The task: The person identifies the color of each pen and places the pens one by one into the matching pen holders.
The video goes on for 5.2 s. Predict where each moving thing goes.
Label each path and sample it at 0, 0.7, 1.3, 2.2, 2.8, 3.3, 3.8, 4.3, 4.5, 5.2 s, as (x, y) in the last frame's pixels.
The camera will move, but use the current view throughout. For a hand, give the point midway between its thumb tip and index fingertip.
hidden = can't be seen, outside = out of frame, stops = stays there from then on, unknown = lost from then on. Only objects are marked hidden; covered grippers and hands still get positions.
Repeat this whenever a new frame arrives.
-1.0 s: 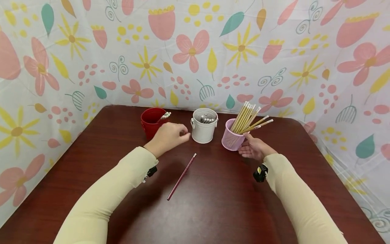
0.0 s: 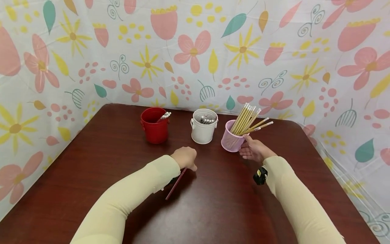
red pencil with white eraser: (180, 177) (175, 175) (172, 175) (170, 153) (174, 125) (152, 116) (139, 99) (140, 80) (145, 77) (151, 96)
left hand: (199, 167) (188, 165) (185, 163) (179, 145) (179, 120) (159, 112) (146, 97) (145, 78) (149, 75) (157, 91)

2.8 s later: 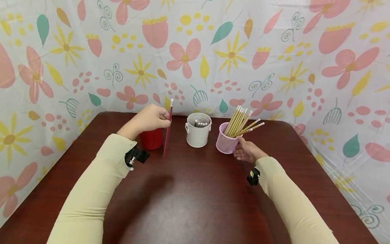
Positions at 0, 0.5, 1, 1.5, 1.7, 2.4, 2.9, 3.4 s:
red pencil with white eraser: (168, 128) (146, 121) (134, 105) (134, 86) (139, 83) (145, 102) (149, 119) hidden
left hand: (174, 124) (154, 117) (140, 102) (139, 84) (143, 81) (151, 97) (154, 119) unknown

